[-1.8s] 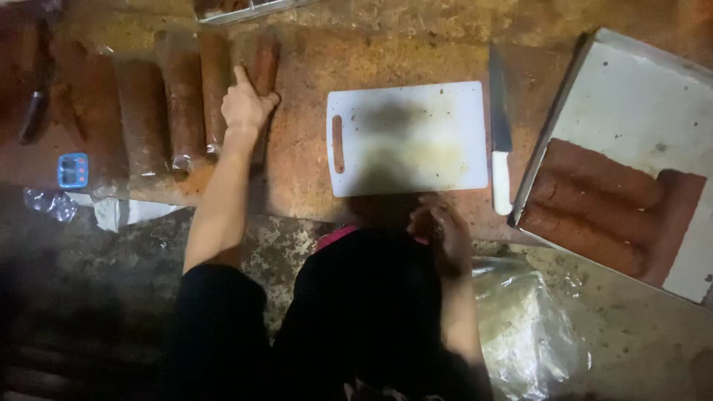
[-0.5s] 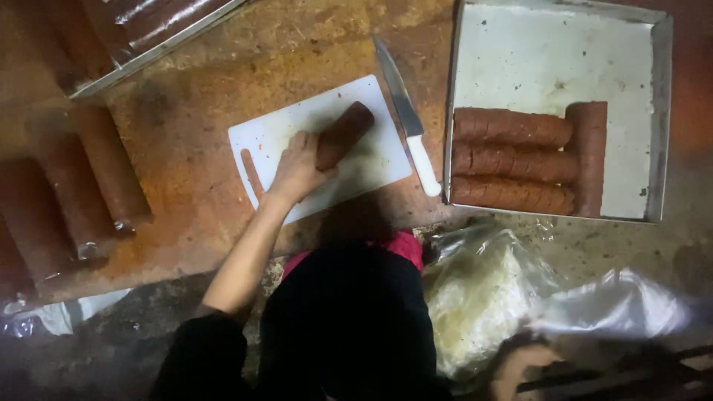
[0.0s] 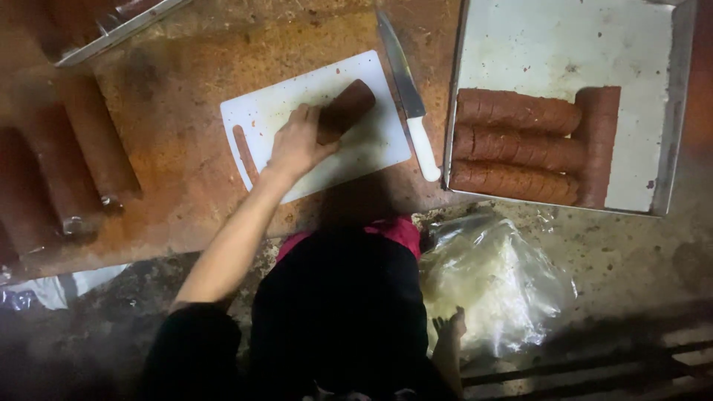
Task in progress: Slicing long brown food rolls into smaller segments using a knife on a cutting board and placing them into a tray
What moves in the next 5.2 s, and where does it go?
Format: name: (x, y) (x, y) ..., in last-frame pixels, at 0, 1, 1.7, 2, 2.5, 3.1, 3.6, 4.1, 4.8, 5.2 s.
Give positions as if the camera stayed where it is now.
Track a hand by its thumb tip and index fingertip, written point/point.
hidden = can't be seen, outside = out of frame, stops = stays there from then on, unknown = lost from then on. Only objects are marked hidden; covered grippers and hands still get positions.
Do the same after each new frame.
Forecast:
white-handled kitchen knife: (410, 100) (402, 127) (359, 98) (373, 124) (366, 114) (367, 125) (379, 161) (377, 165) (368, 143) (355, 114)
left hand: (335, 149)/(318, 116) (366, 128)/(365, 103) (365, 124)/(364, 113) (362, 126)/(362, 114) (361, 118)/(358, 98) (363, 123)/(358, 103) (353, 133)/(352, 110) stops
right hand: (458, 301)/(462, 303) (388, 173)/(399, 153) (369, 154)/(366, 120) (380, 176)/(378, 142) (367, 166)/(366, 133) (368, 173)/(367, 137) (380, 205)/(378, 168) (392, 229)/(388, 198) (374, 199)/(372, 157) (358, 167)/(359, 130)

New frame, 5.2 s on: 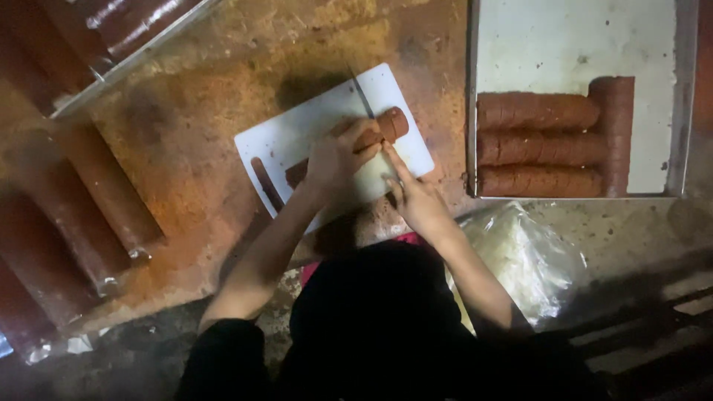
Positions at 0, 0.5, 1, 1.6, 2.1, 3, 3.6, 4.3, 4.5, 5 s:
white-handled kitchen knife: (381, 134) (382, 142) (409, 203) (381, 166) (387, 181) (398, 208) (366, 166) (353, 145) (363, 165) (371, 192)
left hand: (378, 151)/(375, 131) (378, 148)/(372, 125) (370, 160)/(364, 134) (370, 156)/(369, 138) (366, 152)/(365, 135) (351, 163)/(347, 141) (355, 162)/(352, 141) (353, 153)/(347, 137) (358, 158)/(350, 138) (349, 172)/(344, 142)
right hand: (390, 187)/(388, 151) (385, 193)/(384, 155) (421, 258)/(416, 218) (389, 219)/(385, 179) (398, 227)/(393, 192) (413, 266)/(406, 225) (376, 219)/(371, 181) (360, 185)/(357, 152) (364, 210)/(361, 171) (371, 230)/(369, 193)

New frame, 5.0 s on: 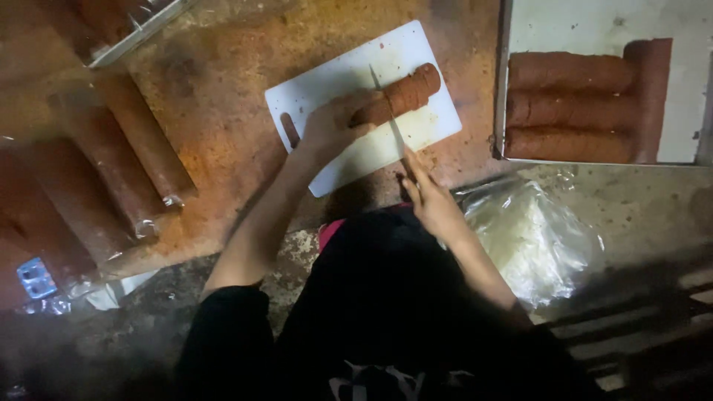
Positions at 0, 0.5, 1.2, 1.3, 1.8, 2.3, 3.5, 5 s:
white-handled kitchen knife: (401, 143) (403, 156) (386, 125) (398, 145) (387, 142) (394, 162) (363, 126) (368, 150)
left hand: (378, 126)/(375, 95) (374, 126)/(372, 103) (372, 125)/(367, 102) (374, 123)/(369, 101) (377, 120)/(363, 96) (362, 130)/(358, 105) (360, 126)/(354, 101) (348, 135)/(348, 117)
right hand: (400, 181)/(399, 144) (416, 208)/(414, 175) (387, 159)/(383, 123) (404, 184)/(398, 148) (389, 179)/(388, 143) (404, 213)/(397, 178) (366, 162)/(361, 126) (371, 184)/(367, 152)

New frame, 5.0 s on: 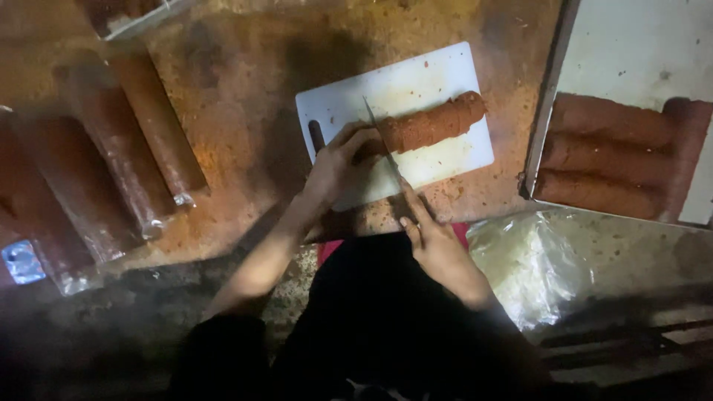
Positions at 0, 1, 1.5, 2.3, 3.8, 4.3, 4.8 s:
white-handled kitchen knife: (398, 175) (396, 195) (371, 153) (397, 206) (516, 125) stops
left hand: (379, 156)/(384, 139) (362, 166)/(364, 141) (359, 165)/(363, 139) (365, 158)/(357, 137) (442, 140)/(429, 93) (410, 164)/(388, 119) (395, 168)/(384, 113)
right hand: (400, 215)/(399, 180) (410, 250)/(404, 215) (367, 176)/(362, 139) (412, 254)/(406, 223) (466, 148)/(473, 100) (437, 149)/(460, 101) (438, 151)/(465, 87)

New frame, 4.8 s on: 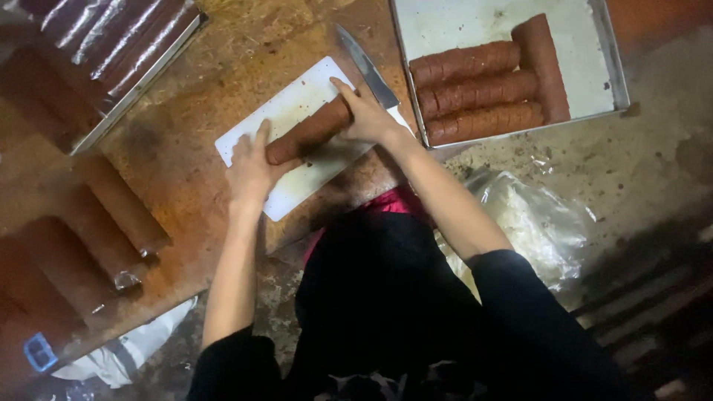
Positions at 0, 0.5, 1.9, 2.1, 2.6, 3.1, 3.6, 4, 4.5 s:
brown food roll: (311, 130) (343, 117) (547, 73) stops
brown food roll: (123, 204) (123, 204) (123, 204) (123, 204) (126, 213) (212, 176) (307, 172) (309, 162) (301, 148)
clear plastic wrapper: (123, 204) (123, 204) (123, 204) (123, 204) (126, 213) (212, 176) (319, 176) (551, 88) hidden
left hand: (297, 164)/(271, 125) (337, 141)/(322, 110) (327, 92)/(326, 65) (138, 186)/(101, 171) (121, 198)/(79, 186) (213, 172)/(185, 170) (277, 155)/(279, 147) (322, 152)/(315, 133) (328, 151)/(306, 128)
right hand: (339, 142)/(332, 85) (373, 128)/(381, 91) (531, 236)/(538, 229) (492, 217)/(495, 209) (426, 217)/(424, 207) (340, 202)/(328, 182) (327, 150)/(324, 151) (574, 143)/(581, 150) (494, 273)/(511, 286)

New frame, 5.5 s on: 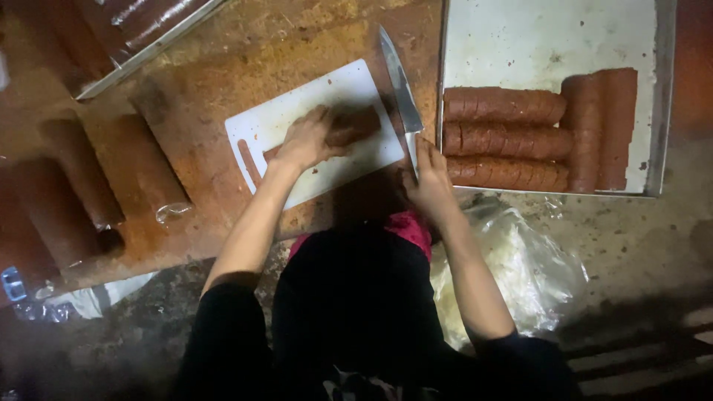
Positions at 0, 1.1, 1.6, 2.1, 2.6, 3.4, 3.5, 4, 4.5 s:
brown food roll: (323, 136) (309, 139) (308, 136) (304, 135) stops
white-handled kitchen knife: (409, 115) (383, 170) (358, 118) (379, 184) (369, 173) (371, 195) (375, 199) (348, 158) (355, 185)
left hand: (352, 154)/(336, 118) (361, 133)/(360, 119) (358, 132)/(356, 116) (357, 130)/(355, 117) (345, 140)/(342, 124) (340, 136)/(337, 123) (330, 142)/(332, 128) (335, 145)/(333, 127) (332, 139)/(328, 126)
right hand: (406, 174)/(414, 143) (387, 223)/(387, 194) (355, 152)/(354, 119) (386, 236)/(386, 202) (372, 226)/(371, 192) (374, 246)/(375, 211) (378, 252)/(378, 216) (346, 203)/(344, 167) (351, 227)/(354, 195)

